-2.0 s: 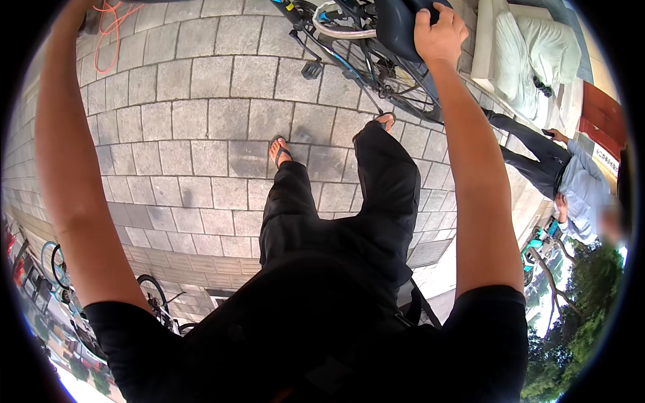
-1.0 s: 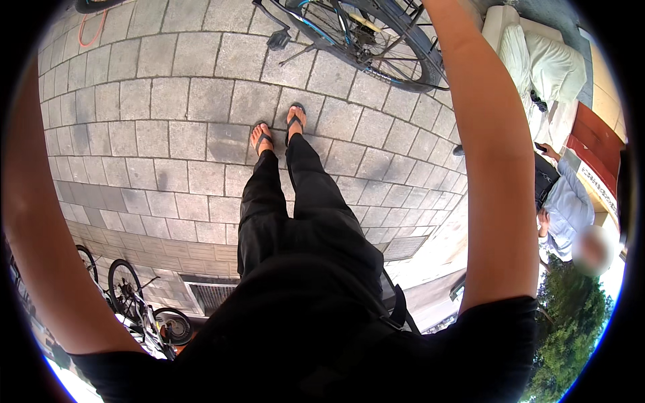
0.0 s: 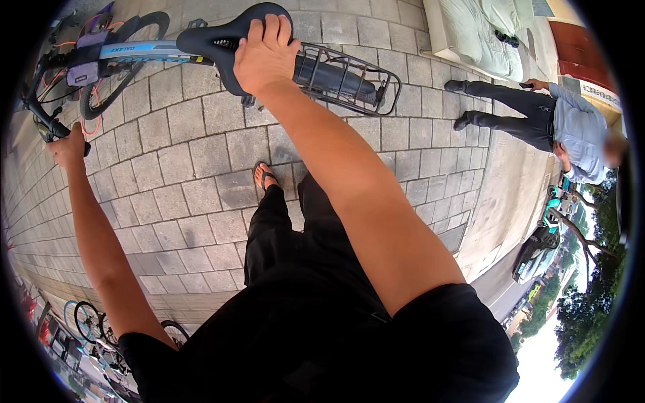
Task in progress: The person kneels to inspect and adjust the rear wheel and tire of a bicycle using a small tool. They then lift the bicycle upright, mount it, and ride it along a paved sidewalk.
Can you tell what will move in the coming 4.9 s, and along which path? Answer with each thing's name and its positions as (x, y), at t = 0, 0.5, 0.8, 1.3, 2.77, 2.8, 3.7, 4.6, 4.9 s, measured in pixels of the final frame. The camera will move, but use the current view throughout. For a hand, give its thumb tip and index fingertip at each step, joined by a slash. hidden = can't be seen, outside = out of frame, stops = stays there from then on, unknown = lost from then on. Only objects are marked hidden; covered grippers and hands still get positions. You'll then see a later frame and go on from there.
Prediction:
black and blue bicycle: (197, 55) (241, 66) (241, 66) (241, 66) (281, 107) (280, 108) (276, 110) stops
left hand: (77, 123)/(50, 147) (212, 185)/(210, 183) (340, 194)/(317, 183) (381, 179)/(372, 163) (330, 99)/(329, 97) (331, 99)/(330, 97) (328, 107)/(328, 106) (327, 107)/(326, 104) (325, 105)/(325, 100)
right hand: (243, 46)/(259, 23) (318, 148)/(313, 133) (388, 202)/(393, 194) (431, 159)/(436, 161) (347, 103)/(343, 105) (347, 103)/(344, 105) (343, 102)/(343, 106) (342, 99)/(337, 97) (342, 104)/(340, 106)

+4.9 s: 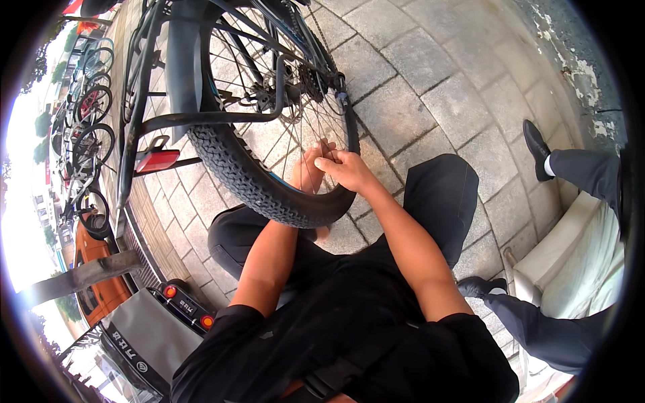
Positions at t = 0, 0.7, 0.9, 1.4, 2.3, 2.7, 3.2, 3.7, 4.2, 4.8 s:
small metal spoke wrench: (332, 157) (340, 159) (332, 153) (327, 154) (318, 157) (342, 162) (341, 161) (344, 158) (346, 155) (344, 152)
left hand: (314, 144)/(328, 143) (306, 141)/(318, 142) (317, 141)/(328, 138) (293, 143)/(309, 146) (301, 147)/(313, 148) (306, 137)/(315, 136) (317, 133)/(323, 131) (295, 137)/(309, 139) (320, 129)/(325, 126) (305, 141)/(311, 141)
right hand: (319, 163)/(326, 166) (328, 157)/(334, 156) (324, 160)/(326, 158) (304, 153)/(314, 170) (310, 158)/(313, 175) (328, 167)/(341, 155) (327, 168)/(335, 161) (333, 164)/(340, 178) (334, 164)/(342, 148) (308, 182)/(328, 186)

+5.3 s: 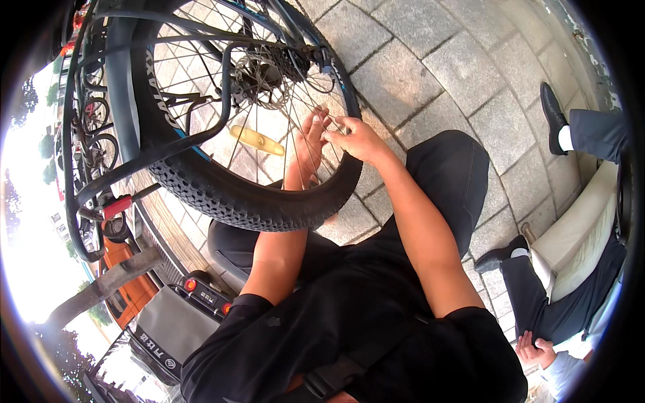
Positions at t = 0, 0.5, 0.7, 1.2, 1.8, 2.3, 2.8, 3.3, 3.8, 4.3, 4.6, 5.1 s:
small metal spoke wrench: (340, 126) (330, 134) (328, 140) stops
left hand: (314, 116)/(319, 109) (317, 119)/(324, 116) (313, 124)/(322, 121) (245, 146)/(253, 135) (161, 209)/(203, 118) (178, 204)/(202, 104) (182, 206)/(205, 105) (178, 199)/(198, 97) (181, 202)/(193, 107) (165, 200)/(200, 112) (273, 133)/(290, 124) (306, 129)/(320, 126)
right hand: (330, 133)/(335, 124) (321, 145)/(333, 137) (316, 151)/(330, 148) (313, 151)/(331, 149) (313, 152)/(332, 150) (316, 151)/(334, 151) (315, 151)/(332, 150) (315, 149)/(333, 148) (315, 151)/(332, 150) (316, 150)/(335, 150) (314, 150)/(335, 157) (310, 158)/(326, 157)

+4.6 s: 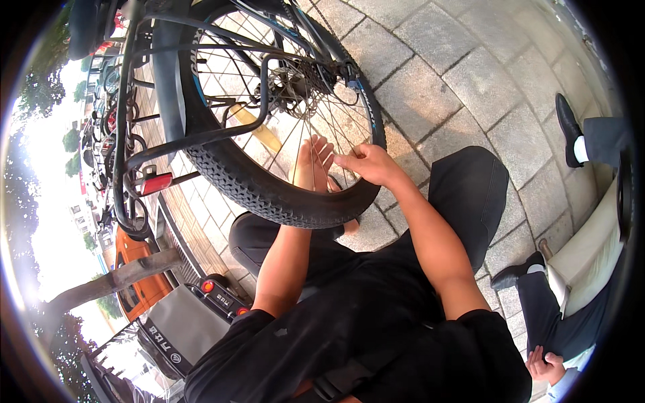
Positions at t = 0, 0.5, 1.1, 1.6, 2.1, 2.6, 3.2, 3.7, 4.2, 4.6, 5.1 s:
black and blue bicycle: (260, 89) (255, 85) (264, 82) (262, 85) (251, 86) (250, 85) (264, 89) (265, 93) (244, 97) (230, 103) (205, 122)
small metal spoke wrench: (355, 154) (352, 155) (361, 152) (359, 151) (348, 158) (360, 144) (365, 146) (370, 144) (374, 145) (366, 144) hidden
left hand: (299, 143)/(315, 136) (331, 140)/(344, 138) (328, 136)/(339, 134) (341, 134)/(350, 129) (329, 139)/(343, 139) (339, 134)/(342, 129) (335, 135)/(333, 127) (105, 184)/(107, 169) (142, 8)/(163, 24) (121, 28)/(140, 48) (109, 44)/(131, 59)
right hand: (337, 160)/(357, 168) (333, 167)/(349, 168) (346, 161)/(363, 147) (347, 161)/(357, 155) (337, 166)/(349, 167) (350, 154)/(362, 131) (351, 153)/(363, 133) (357, 152)/(367, 132) (361, 152)/(370, 141) (354, 150)/(365, 152) (363, 135)/(362, 151)

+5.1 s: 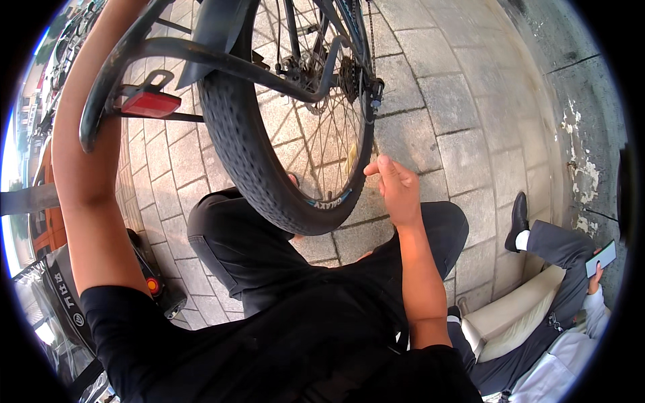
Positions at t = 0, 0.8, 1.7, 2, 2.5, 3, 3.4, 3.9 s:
black and blue bicycle: (267, 65) (279, 65) (294, 58) (296, 58) (296, 54) (304, 55) (295, 53) (278, 58)
right hand: (381, 162)/(368, 174) (377, 187)/(380, 196) (370, 191)/(374, 196) stops

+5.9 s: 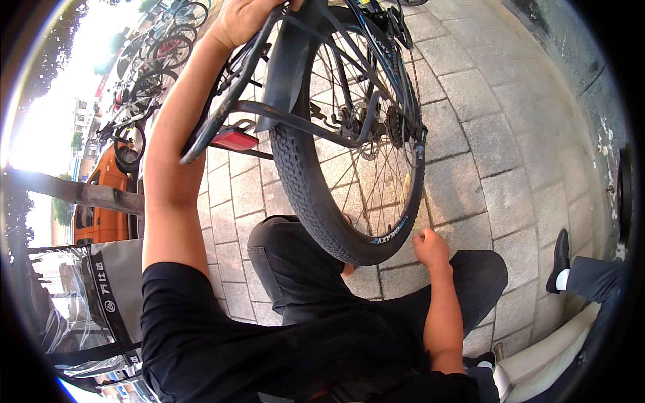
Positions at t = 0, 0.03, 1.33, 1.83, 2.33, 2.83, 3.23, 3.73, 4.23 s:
black and blue bicycle: (333, 106) (332, 104) (353, 56) (345, 44) (329, 39) (331, 36) (329, 40) (329, 44) (332, 37)
left hand: outside outside outside (291, 10)/(305, 34) (291, 14)/(307, 27) (295, 14)/(306, 24) (285, 14)/(317, 28) (285, 15)/(310, 23) (292, 17)/(312, 25)
right hand: (416, 236)/(422, 237) (416, 236)/(422, 235) (423, 211)/(426, 208) (451, 151)/(442, 135) (366, 73)/(365, 80) (351, 70)/(358, 72) (352, 64)/(356, 70) (361, 70)/(363, 80) (355, 74)/(357, 82)

